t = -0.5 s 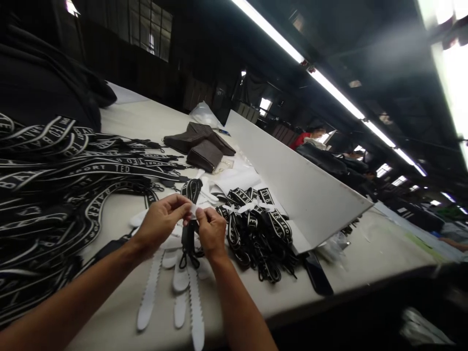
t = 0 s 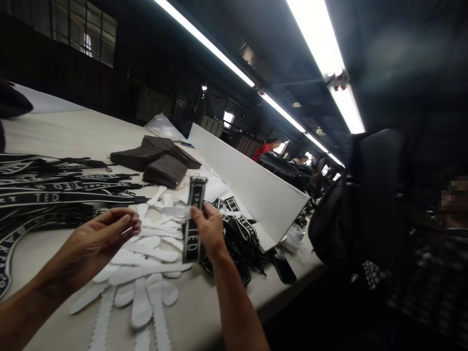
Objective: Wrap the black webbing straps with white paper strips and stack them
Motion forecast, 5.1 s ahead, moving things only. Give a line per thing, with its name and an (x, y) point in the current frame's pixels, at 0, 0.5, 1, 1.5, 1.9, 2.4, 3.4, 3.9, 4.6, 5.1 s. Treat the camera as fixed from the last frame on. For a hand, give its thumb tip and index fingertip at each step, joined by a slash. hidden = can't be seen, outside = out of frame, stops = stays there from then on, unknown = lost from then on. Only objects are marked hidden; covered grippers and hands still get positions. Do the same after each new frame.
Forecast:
black lettered webbing strap: (194, 219) (169, 250) hidden hidden hidden hidden hidden hidden hidden hidden
black lettered webbing strap: hidden hidden outside outside hidden outside (311, 187) (278, 205) (281, 270) (251, 252)
left hand: (132, 217)/(129, 215) (111, 263)/(113, 261) unknown
right hand: (192, 207)/(190, 210) (169, 216)/(169, 208) outside (26, 249)/(14, 245) outside (108, 182)/(7, 174) (293, 251)/(267, 245) (292, 272)/(277, 258) (318, 235)/(301, 189) (280, 213)/(281, 182)

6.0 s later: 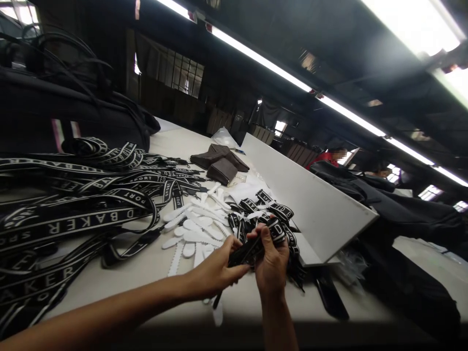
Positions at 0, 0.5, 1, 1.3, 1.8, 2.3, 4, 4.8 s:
black lettered webbing strap: (252, 248) (183, 187) (176, 182) (174, 183) (167, 181) (166, 184) hidden hidden
left hand: (249, 269)/(246, 256) (190, 184)/(188, 187) (182, 182)/(182, 187) (179, 182)/(179, 186) (175, 182)/(175, 186) (172, 182)/(172, 185) unknown
right hand: (265, 228)/(273, 217) (222, 191)/(219, 193) (204, 209)/(202, 211) (206, 206)/(207, 209) (193, 202)/(192, 203) (184, 208)/(193, 214) unknown

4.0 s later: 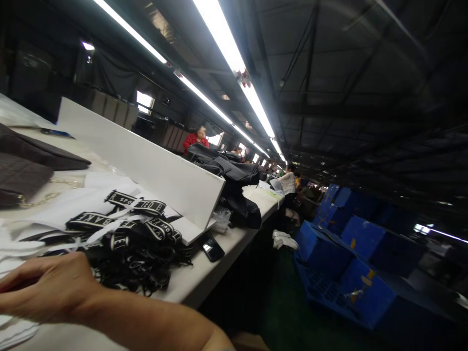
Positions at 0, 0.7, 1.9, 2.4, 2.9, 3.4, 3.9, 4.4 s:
white paper strip: hidden hidden (78, 251) outside outside outside outside outside

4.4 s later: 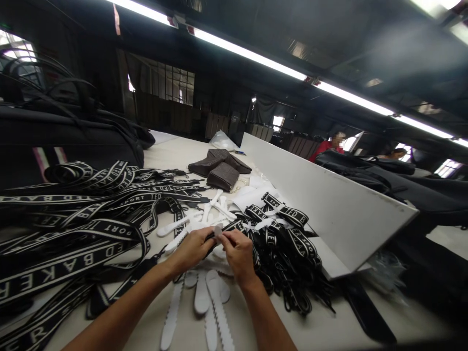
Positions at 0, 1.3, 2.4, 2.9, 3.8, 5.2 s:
black lettered webbing strap: (216, 237) (213, 254) (201, 258) (207, 254) (199, 248) (221, 240)
white paper strip: (218, 232) (220, 232) (210, 238) (214, 233) (203, 223) (226, 234)
right hand: (219, 235)/(217, 236) (218, 233)/(220, 238) (219, 236)/(218, 237) (220, 229)/(219, 241) (211, 223)/(216, 233) (166, 225)/(173, 218)

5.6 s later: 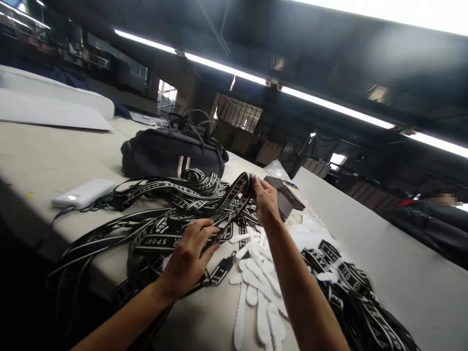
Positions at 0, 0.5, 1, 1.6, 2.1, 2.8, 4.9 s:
black lettered webbing strap: (235, 195) (368, 221) outside hidden outside outside (326, 290)
left hand: (216, 242)/(219, 234) (275, 275)/(275, 239) outside unknown
right hand: (254, 177)/(247, 184) outside unknown

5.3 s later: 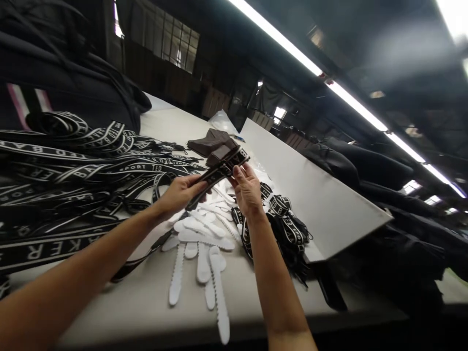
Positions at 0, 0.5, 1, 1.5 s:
black lettered webbing strap: (217, 173) (181, 156) (186, 163) (214, 199)
white paper strip: hidden (200, 203) (229, 189) (230, 203)
left hand: (211, 184)/(209, 188) (183, 166)/(182, 166) (188, 169)/(190, 173) (214, 197)/(215, 201)
right hand: (237, 169)/(237, 160) (204, 208)/(201, 197) (230, 189)/(228, 189) (241, 194)/(230, 202)

